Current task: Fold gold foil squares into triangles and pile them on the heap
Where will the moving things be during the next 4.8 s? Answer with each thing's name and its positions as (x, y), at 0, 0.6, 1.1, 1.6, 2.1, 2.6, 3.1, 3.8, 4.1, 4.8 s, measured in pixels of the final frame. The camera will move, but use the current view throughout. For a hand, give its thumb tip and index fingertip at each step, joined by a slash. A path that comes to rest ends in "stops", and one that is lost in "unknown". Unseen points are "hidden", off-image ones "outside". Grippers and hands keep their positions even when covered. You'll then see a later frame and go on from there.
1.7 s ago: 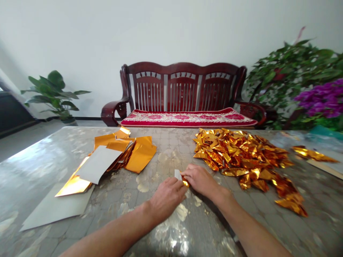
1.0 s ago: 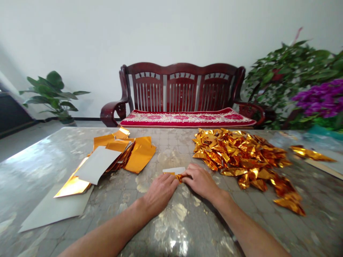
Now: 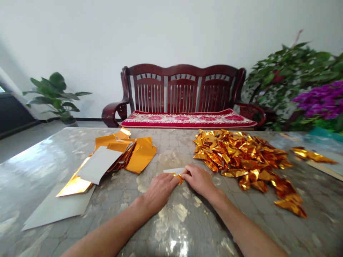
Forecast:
right hand: (183, 174)/(185, 176) (184, 173)/(178, 171) (182, 172)/(182, 173) (184, 169)/(182, 167) (192, 171)/(182, 172) (183, 173)/(185, 177) (182, 173)/(184, 176) (182, 173)/(181, 175) stops

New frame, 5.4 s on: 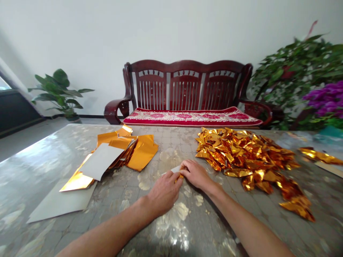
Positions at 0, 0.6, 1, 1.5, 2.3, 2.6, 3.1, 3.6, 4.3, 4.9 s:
gold foil sheet: (179, 173) (177, 177) (177, 178) (177, 178) (178, 178) (176, 178) (178, 182) (178, 184) (179, 180) (180, 175)
left hand: (177, 189)/(183, 184) (172, 176)/(174, 173) (171, 176)/(169, 173) (169, 174)/(169, 177) (169, 184)/(169, 185) (168, 185)/(169, 185) (174, 178)/(169, 179) (174, 182)/(169, 181) (178, 177)/(174, 183) (179, 172)/(177, 180)
right hand: (182, 170)/(182, 171) (183, 171)/(182, 169) (183, 172)/(184, 172) (184, 172)/(184, 174) (188, 176)/(186, 179) (183, 176)/(186, 177) (181, 175)/(184, 173) (183, 178)/(183, 177) (182, 174)/(182, 178) (187, 167)/(182, 168)

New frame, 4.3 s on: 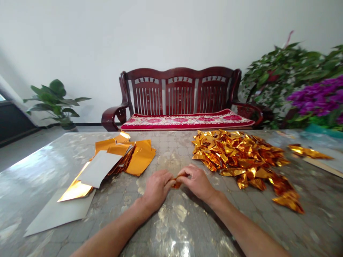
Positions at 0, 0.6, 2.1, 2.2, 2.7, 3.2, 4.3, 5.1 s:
gold foil sheet: (176, 182) (177, 178) (176, 186) (177, 188) (183, 181) (174, 168) (177, 169) (179, 170)
left hand: (175, 180)/(172, 186) (175, 175)/(175, 182) (172, 170)/(178, 168) (177, 173)/(180, 171) (175, 171)/(172, 174) (164, 164)/(162, 167) (170, 172)/(173, 173) (172, 175)/(180, 168)
right hand: (179, 177)/(179, 180) (183, 168)/(179, 170) (177, 171)/(178, 178) (176, 173)/(176, 177) (177, 173)/(175, 177) (183, 166)/(181, 164) (179, 171)/(183, 169) (181, 170)/(183, 174)

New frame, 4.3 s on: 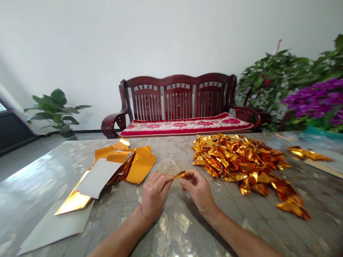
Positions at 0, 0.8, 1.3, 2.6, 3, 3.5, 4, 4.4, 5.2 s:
gold foil sheet: (177, 176) (180, 177) (179, 177) (180, 182) (177, 184) (176, 185) stops
left hand: (171, 180)/(174, 180) (173, 182)/(180, 175) (172, 180)/(179, 178) (176, 184)/(182, 182) (175, 183)/(180, 184) (174, 182)/(179, 184) (176, 180)/(177, 184) (178, 179)/(178, 184) (174, 182)/(176, 187)
right hand: (180, 179)/(183, 176) (182, 177)/(183, 182) (180, 177)/(183, 177) (184, 178)/(186, 182) (180, 181)/(182, 180) (180, 179)/(181, 181) (185, 171)/(180, 175) (180, 176)/(177, 177) (179, 183)/(177, 184)

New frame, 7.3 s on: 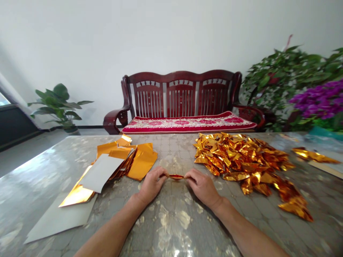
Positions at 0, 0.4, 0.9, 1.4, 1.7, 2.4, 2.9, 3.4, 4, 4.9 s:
left hand: (166, 176)/(168, 179) (171, 177)/(173, 180) (170, 177)/(171, 176) (169, 175)/(170, 177) (168, 176)/(171, 177) (170, 175)/(172, 175) (173, 174)/(175, 172) (171, 175)/(174, 173) (174, 175)/(174, 177) (176, 173)/(177, 176)
right hand: (189, 179)/(184, 180) (186, 179)/(183, 182) (184, 179)/(181, 173) (181, 179)/(177, 173) (183, 181)/(177, 172) (183, 176)/(177, 171) (183, 174)/(177, 169) (183, 175)/(177, 169) (183, 175)/(177, 174) (184, 175)/(179, 179)

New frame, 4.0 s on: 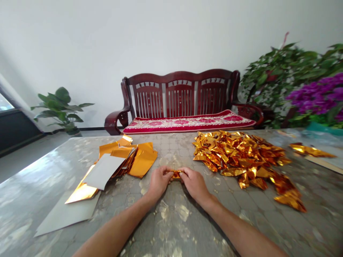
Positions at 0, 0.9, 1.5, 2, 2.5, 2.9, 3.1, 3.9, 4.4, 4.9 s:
gold foil sheet: (176, 175) (179, 176) (178, 175) (179, 176) (180, 176) (180, 177) (181, 176) (180, 172) stops
left hand: (174, 172)/(174, 173) (175, 170)/(176, 173) (176, 171)/(177, 174) (177, 172)/(178, 176) (180, 170)/(178, 175) (179, 168)/(177, 175) (179, 168)/(177, 175) (181, 169)/(179, 170) (184, 170)/(180, 169) (184, 172)/(180, 169)
right hand: (182, 172)/(176, 171) (183, 171)/(179, 175) (183, 171)/(179, 175) (182, 172)/(180, 175) (183, 170)/(181, 178) (182, 168)/(184, 178) (183, 169)/(184, 178) (184, 170)/(179, 168) stops

